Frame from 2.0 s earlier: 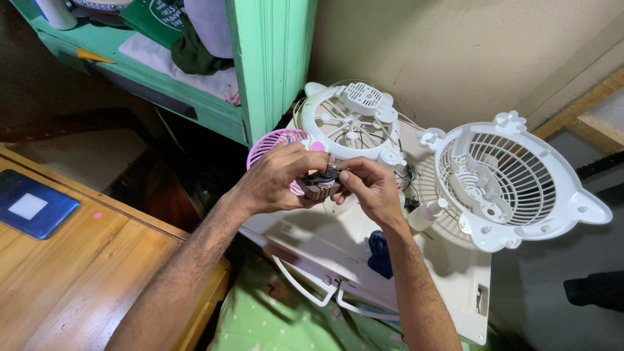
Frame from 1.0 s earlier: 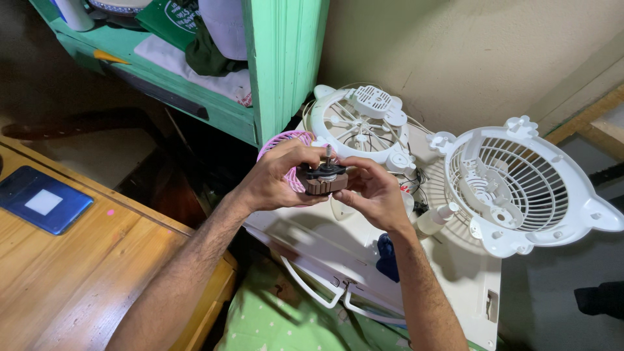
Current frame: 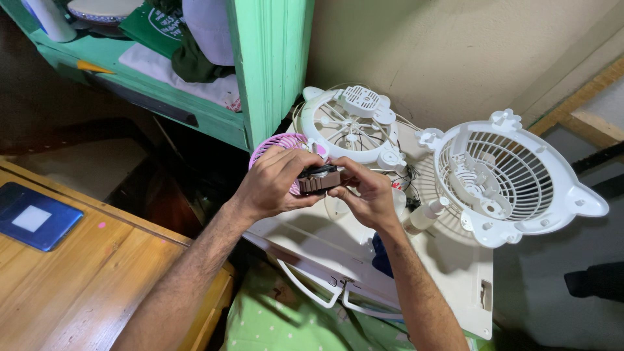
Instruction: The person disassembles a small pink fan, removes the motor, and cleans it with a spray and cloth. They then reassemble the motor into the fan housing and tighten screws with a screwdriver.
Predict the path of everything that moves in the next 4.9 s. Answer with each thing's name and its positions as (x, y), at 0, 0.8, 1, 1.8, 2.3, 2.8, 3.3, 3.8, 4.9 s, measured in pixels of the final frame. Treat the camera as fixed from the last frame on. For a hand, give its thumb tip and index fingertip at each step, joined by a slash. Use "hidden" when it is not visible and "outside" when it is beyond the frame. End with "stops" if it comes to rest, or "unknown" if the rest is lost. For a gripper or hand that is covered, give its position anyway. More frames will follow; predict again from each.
small metal fan motor: (319, 179) (303, 166) (304, 164) (310, 165) (375, 172) (417, 163) (419, 139) (403, 145) (402, 155)
long red-handled screwdriver: hidden hidden hidden (383, 140) (451, 207) (452, 186) (533, 128) (545, 117) (491, 104)
left hand: (320, 197)/(317, 162) (303, 185)/(303, 150) (301, 186)/(305, 149) (308, 182)/(309, 149) (365, 188)/(381, 160) (404, 179)/(426, 155) (407, 155)/(431, 136) (397, 163)/(413, 141) (394, 162)/(411, 149)
right hand: (329, 192)/(333, 162) (336, 176)/(330, 167) (329, 170)/(332, 172) (358, 128)/(352, 118) (433, 200)/(426, 181) (459, 172)/(459, 159) (489, 132)/(471, 130) (473, 125)/(477, 116) (442, 133)/(439, 137)

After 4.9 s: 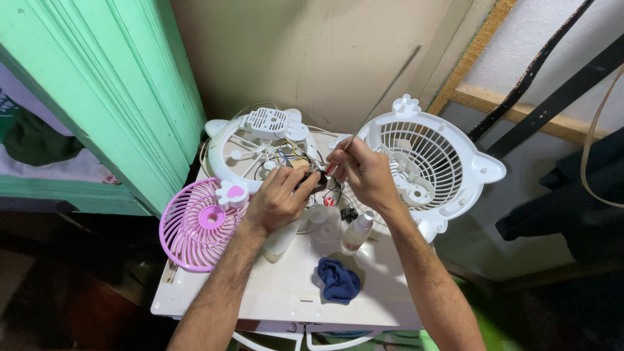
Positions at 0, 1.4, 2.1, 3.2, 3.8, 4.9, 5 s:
small metal fan motor: (309, 180) (293, 186) (295, 179) (292, 182) (291, 184) (300, 181) (301, 180)
long red-handled screwdriver: (371, 112) (379, 111) (379, 87) (364, 89) (365, 96) (376, 80) (400, 77)
left hand: (304, 189)/(315, 172) (303, 192)/(299, 172) (301, 189)/(304, 172) (298, 191)/(291, 173) (294, 192)/(289, 172) (298, 196)/(299, 183) (300, 194)/(297, 182)
right hand: (338, 150)/(336, 154) (324, 154)/(322, 155) (324, 132)/(325, 136) (316, 139)/(315, 142) (308, 149)/(306, 151) (324, 129)/(324, 134) (335, 119)/(332, 124)

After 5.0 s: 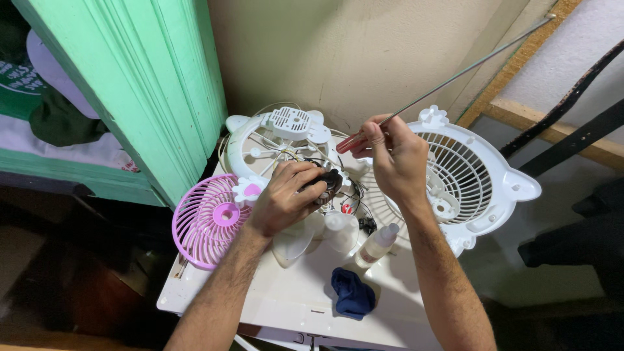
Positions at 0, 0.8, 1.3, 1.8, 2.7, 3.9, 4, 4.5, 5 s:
small metal fan motor: (326, 184) (327, 189) (329, 189) (321, 185) (301, 170) (301, 173) (302, 174) (308, 177) (316, 184)
long red-handled screwdriver: (443, 85) (418, 81) (411, 83) (422, 86) (422, 127) (397, 128) (412, 130) (420, 94) (403, 87)
left hand: (323, 198)/(323, 186) (326, 208)/(324, 187) (330, 209)/(323, 190) (327, 198)/(317, 169) (298, 162)/(293, 151) (296, 163)/(298, 155) (301, 163)/(298, 153) (321, 189)/(308, 164) (322, 195)/(316, 175)
right hand: (369, 124)/(364, 129) (365, 131)/(364, 137) (355, 131)/(356, 137) (367, 126)/(358, 131) (338, 138)/(336, 133) (334, 150)/(330, 145) (339, 143)/(336, 140) (352, 132)/(350, 134) (349, 137)/(346, 140)

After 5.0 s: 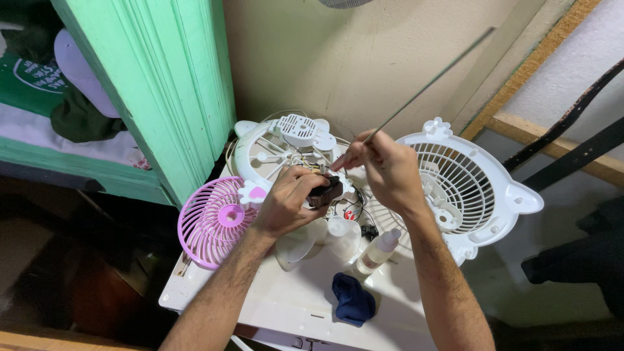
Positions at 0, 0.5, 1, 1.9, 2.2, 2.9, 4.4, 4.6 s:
small metal fan motor: (324, 190) (322, 191) (315, 188) (260, 221) (242, 236) (236, 245) (249, 251) (249, 251)
long red-handled screwdriver: (411, 99) (400, 105) (377, 110) (300, 212) (279, 237) (258, 253) (256, 261) (256, 261)
left hand: (328, 201)/(324, 182) (326, 201)/(322, 181) (324, 195)/(315, 177) (268, 233)/(261, 208) (252, 246)/(242, 224) (246, 256)/(237, 235) (255, 263)/(251, 242) (257, 265)/(252, 242)
right hand: (357, 145)/(354, 148) (360, 154)/(365, 158) (355, 158)/(364, 161) (305, 235)/(316, 230) (289, 257)/(297, 253) (278, 269)/(281, 266) (297, 247)/(299, 238) (293, 245)/(296, 234)

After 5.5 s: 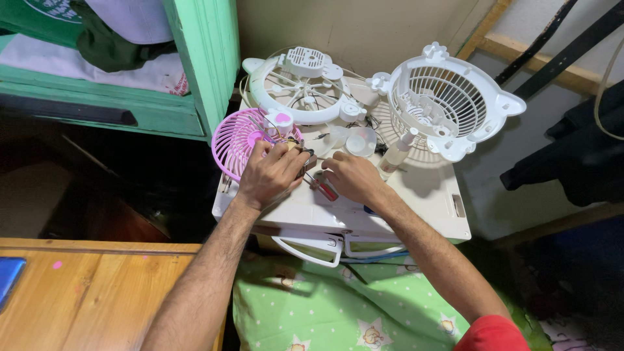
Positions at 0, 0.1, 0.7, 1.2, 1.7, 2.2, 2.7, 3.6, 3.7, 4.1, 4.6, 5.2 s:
small metal fan motor: (297, 156) (299, 156) (309, 164) (306, 185) (309, 184) (309, 188) (314, 193) (332, 192) (332, 192) (332, 192) (330, 196) (311, 196)
small clear spray bottle: (397, 153) (397, 153) (397, 153) (397, 153) (397, 153) (397, 153) (397, 153) (397, 153) (397, 153) (394, 150) (355, 145) (349, 145)
left hand: (301, 173)/(306, 153) (300, 175)/(307, 154) (313, 179)/(314, 166) (302, 195)/(306, 182) (299, 195)/(307, 184) (297, 203)/(309, 187) (296, 213)/(314, 189) (384, 210)/(379, 205) (389, 207)/(382, 202) (366, 201)/(358, 199) (332, 209)/(316, 191) (311, 213)/(303, 186)
right hand: (327, 175)/(325, 168) (329, 170)/(328, 164) (336, 181)/(335, 174) (324, 192)/(317, 171) (327, 195)/(312, 174) (330, 197)/(313, 178) (332, 200)/(315, 180) (411, 196)/(414, 185) (412, 190)/(420, 167) (391, 172)/(394, 155) (355, 168)/(361, 149) (324, 199)/(310, 173)

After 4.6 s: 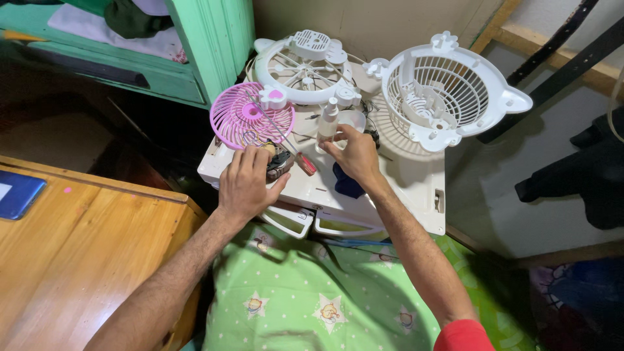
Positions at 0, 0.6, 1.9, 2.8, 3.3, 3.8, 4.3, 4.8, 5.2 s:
small metal fan motor: (276, 161) (265, 161) (272, 166) (380, 176) (382, 169) (380, 167) (370, 167) (372, 157) (368, 156)
left hand: (285, 177)/(269, 157) (269, 179)/(263, 152) (273, 185)/(268, 162) (376, 198)/(381, 178) (384, 187)/(383, 165) (383, 184)/(380, 164) (368, 180)/(371, 160) (388, 168)/(374, 148) (388, 112)/(383, 98)
right hand: (321, 144)/(332, 127) (285, 169)/(274, 142) (290, 168)/(289, 162) (395, 185)/(392, 179) (398, 172)/(395, 167) (396, 169)/(393, 164) (393, 173)/(388, 164) (412, 138)/(423, 128) (392, 117)/(394, 95)

